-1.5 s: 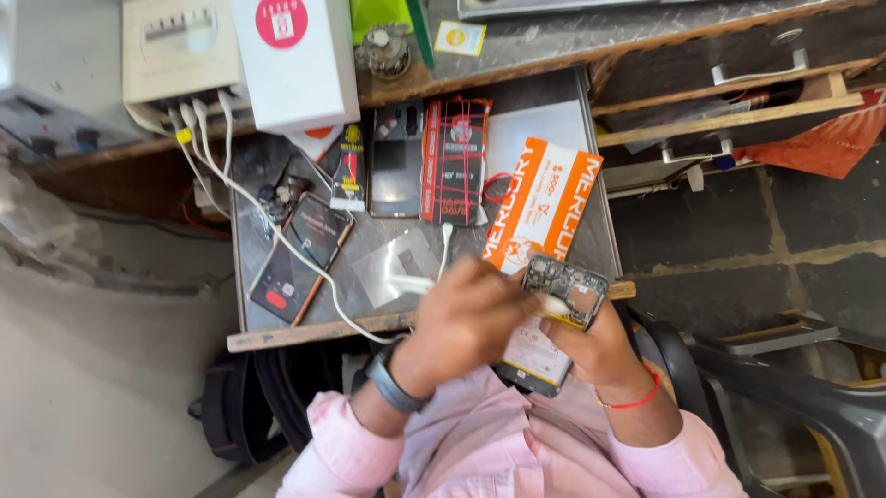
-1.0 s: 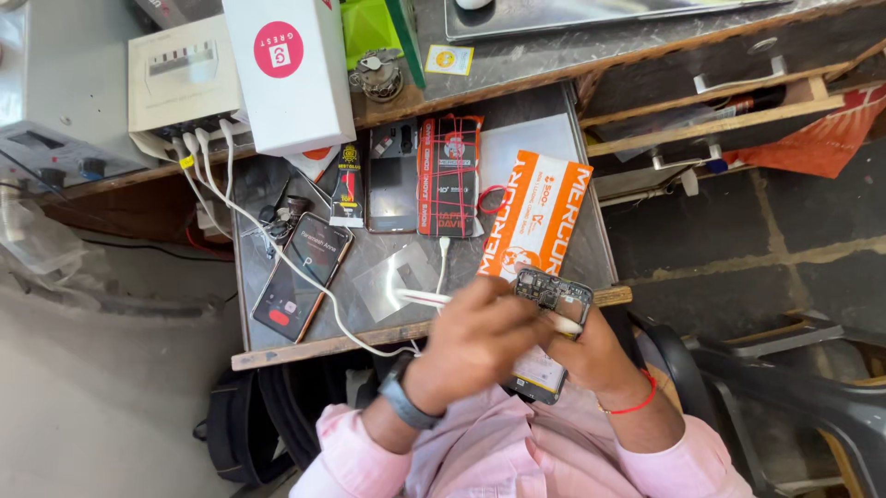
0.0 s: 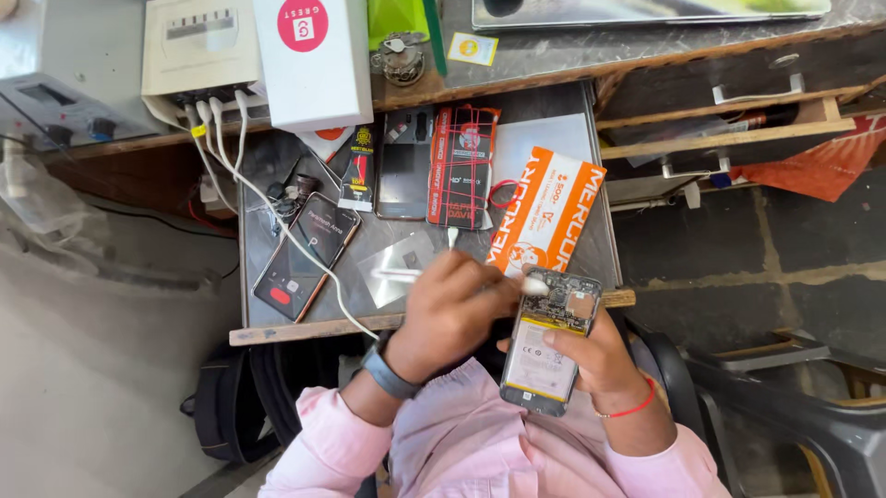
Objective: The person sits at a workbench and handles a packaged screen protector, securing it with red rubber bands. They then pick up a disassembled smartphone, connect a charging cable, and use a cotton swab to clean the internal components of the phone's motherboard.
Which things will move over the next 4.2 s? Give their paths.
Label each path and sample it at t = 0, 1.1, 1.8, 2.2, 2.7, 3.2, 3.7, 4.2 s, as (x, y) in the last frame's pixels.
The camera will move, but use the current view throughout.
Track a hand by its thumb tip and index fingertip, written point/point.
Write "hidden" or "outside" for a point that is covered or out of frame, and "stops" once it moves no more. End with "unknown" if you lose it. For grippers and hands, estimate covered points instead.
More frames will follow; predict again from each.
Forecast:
white cleaning brush: (461, 279) (478, 284) (465, 290) (458, 290) (458, 306) (479, 327) (464, 321) (472, 323)
left hand: (514, 314)/(529, 295) (516, 318)/(543, 295) (512, 320)/(530, 291) (507, 332)/(523, 308) (503, 326)/(522, 311) (507, 335)/(533, 315) (511, 336)/(532, 316) (507, 344)/(531, 315)
right hand: (552, 342)/(534, 288) (542, 346)/(525, 308) (554, 340)/(529, 291) (557, 344)/(534, 297) (554, 340)/(528, 286) (551, 343)/(524, 292) (539, 345)/(516, 297) (545, 344)/(525, 294)

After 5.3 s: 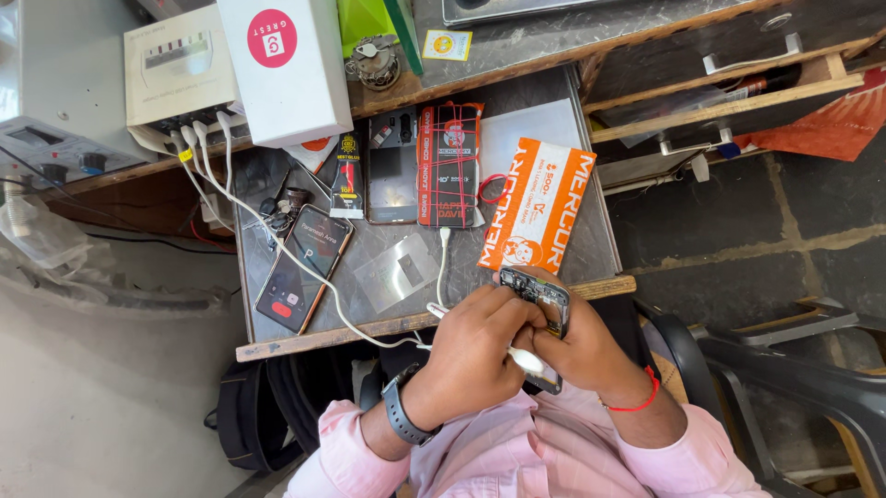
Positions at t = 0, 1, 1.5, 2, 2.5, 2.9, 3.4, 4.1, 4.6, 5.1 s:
white cleaning brush: (487, 336) (474, 335) (482, 348) (458, 314) (481, 312) (460, 305) (484, 313) (481, 297) (472, 294) (448, 288)
left hand: (524, 336)/(535, 324) (526, 333)/(539, 316) (520, 346)/(543, 323) (481, 328)/(499, 277) (550, 328)/(522, 318) (525, 319)/(508, 306) (530, 325)/(528, 316) (529, 298)/(521, 291) (516, 298)/(522, 291) (501, 296)/(503, 292)
right hand: (530, 332)/(511, 274) (535, 332)/(503, 289) (524, 325)/(506, 287) (525, 324)/(508, 285) (519, 336)/(506, 268) (521, 336)/(507, 264) (525, 329)/(515, 270) (524, 333)/(508, 318) (525, 334)/(508, 312) (528, 334)/(503, 304)

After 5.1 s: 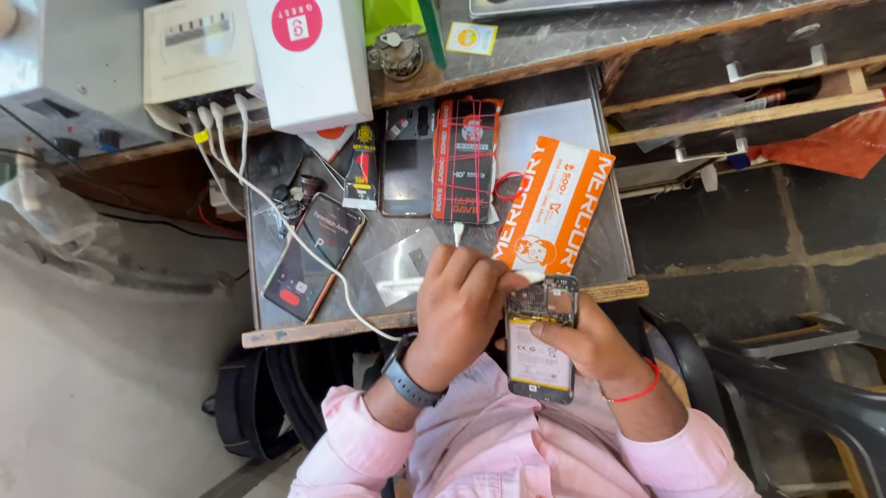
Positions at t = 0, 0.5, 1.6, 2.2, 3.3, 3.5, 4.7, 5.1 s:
disassembled smartphone: (541, 338) (546, 338) (552, 336) (556, 328) (549, 341) (550, 337) (560, 286) (557, 284)
white cleaning brush: (464, 282) (476, 296) (474, 303) (451, 286) (477, 320) (465, 312) (356, 237) (361, 265)
left hand: (517, 293)/(520, 289) (531, 305)/(521, 294) (530, 305)/(510, 296) (509, 308)/(514, 305) (536, 325)/(518, 319) (532, 319)/(510, 314) (366, 245)/(360, 238) (207, 187)/(150, 187)
right hand: (538, 333)/(515, 302) (541, 330)/(520, 299) (552, 327)/(525, 292) (554, 325)/(526, 282) (547, 334)/(519, 279) (546, 337)/(518, 277) (557, 281)/(534, 224) (555, 277)/(531, 223)

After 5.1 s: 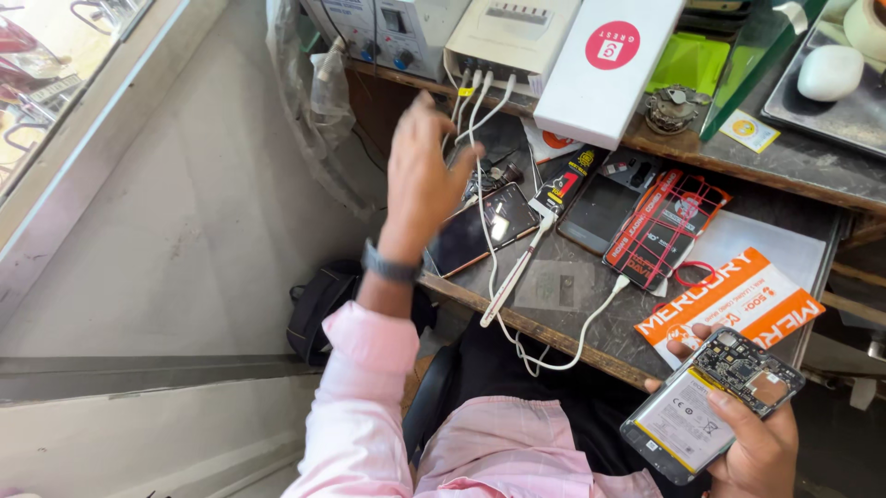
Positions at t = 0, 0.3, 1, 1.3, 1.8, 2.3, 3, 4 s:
disassembled smartphone: (712, 404) (706, 408) (716, 404) (731, 400) (846, 321) (852, 335) (869, 363) (866, 363)
plastic-wrapped hot air gun: hidden hidden outside (224, 16) (580, 320) (638, 366) (651, 374) (658, 392)
left hand: (481, 151)/(450, 130) (430, 87)/(403, 77) (305, 2)/(277, 10) (244, 35)/(238, 43) (526, 371)/(533, 339) (582, 412)/(595, 356) (590, 421)/(601, 365) (589, 429)/(604, 378)
right hand: (717, 396)/(717, 336) (715, 395)/(715, 332) (726, 393)/(728, 332) (740, 390)/(736, 328) (826, 318)/(880, 274) (834, 330)/(875, 294) (847, 358)/outside (842, 359)/outside

